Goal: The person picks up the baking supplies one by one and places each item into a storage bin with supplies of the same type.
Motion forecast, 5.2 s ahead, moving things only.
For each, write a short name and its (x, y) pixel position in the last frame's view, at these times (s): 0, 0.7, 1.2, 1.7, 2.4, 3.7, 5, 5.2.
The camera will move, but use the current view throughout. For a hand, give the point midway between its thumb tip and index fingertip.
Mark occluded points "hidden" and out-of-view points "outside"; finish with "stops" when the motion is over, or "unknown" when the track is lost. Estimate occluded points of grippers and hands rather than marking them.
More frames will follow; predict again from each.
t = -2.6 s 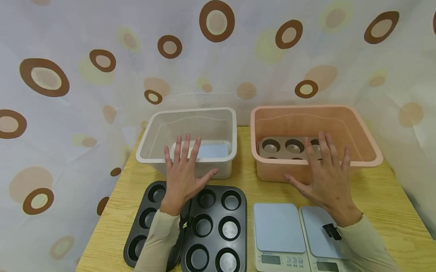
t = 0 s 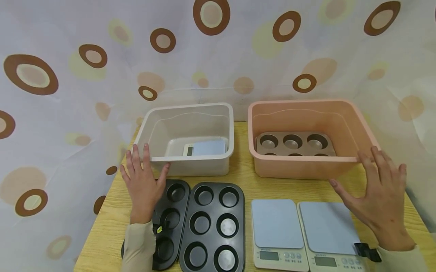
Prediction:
white kitchen scale with pale blue platform: (331, 237) (331, 237) (331, 237) (331, 237) (332, 236) (338, 237) (342, 236) (344, 233)
right hand: (347, 167) (333, 185) (324, 207) (324, 208) (324, 208) (335, 209) (345, 206) (348, 202)

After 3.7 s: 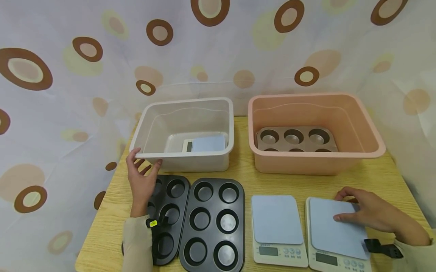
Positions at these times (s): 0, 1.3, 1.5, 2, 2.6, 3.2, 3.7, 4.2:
white kitchen scale with pale blue platform: (339, 235) (342, 235) (344, 231) (346, 222) (329, 207) (318, 205) (307, 201) (288, 183)
right hand: (336, 206) (346, 202) (349, 199) (359, 190) (350, 180) (343, 177) (334, 172) (319, 162)

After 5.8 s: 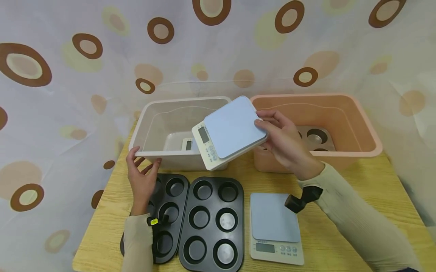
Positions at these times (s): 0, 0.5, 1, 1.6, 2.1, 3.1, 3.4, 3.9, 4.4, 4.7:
white kitchen scale with pale blue platform: (230, 132) (213, 119) (200, 116) (198, 124) (202, 134) (182, 141) stops
right hand: (259, 119) (240, 106) (223, 102) (212, 112) (213, 115) (234, 121) (238, 127) (243, 145) (249, 168) (253, 179)

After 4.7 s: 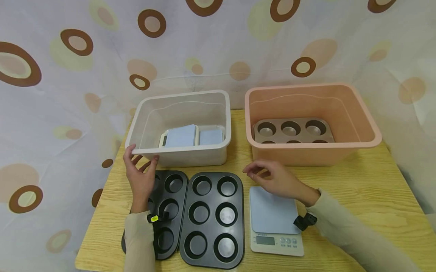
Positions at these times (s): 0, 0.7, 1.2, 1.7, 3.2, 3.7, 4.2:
white kitchen scale with pale blue platform: (276, 221) (276, 221) (276, 221) (276, 220) (275, 218) (279, 211) (274, 201)
right hand: (251, 174) (256, 190) (272, 194) (278, 195) (286, 197) (295, 195) (298, 190)

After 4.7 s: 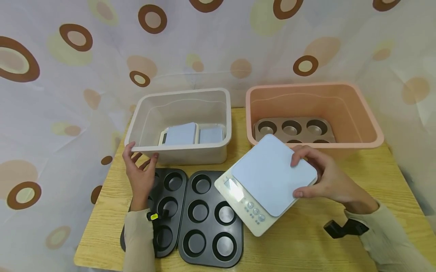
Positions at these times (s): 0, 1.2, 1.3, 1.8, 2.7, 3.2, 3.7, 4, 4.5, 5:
white kitchen scale with pale blue platform: hidden (224, 111) (219, 110) (200, 100) (178, 108) (172, 119) (171, 133) stops

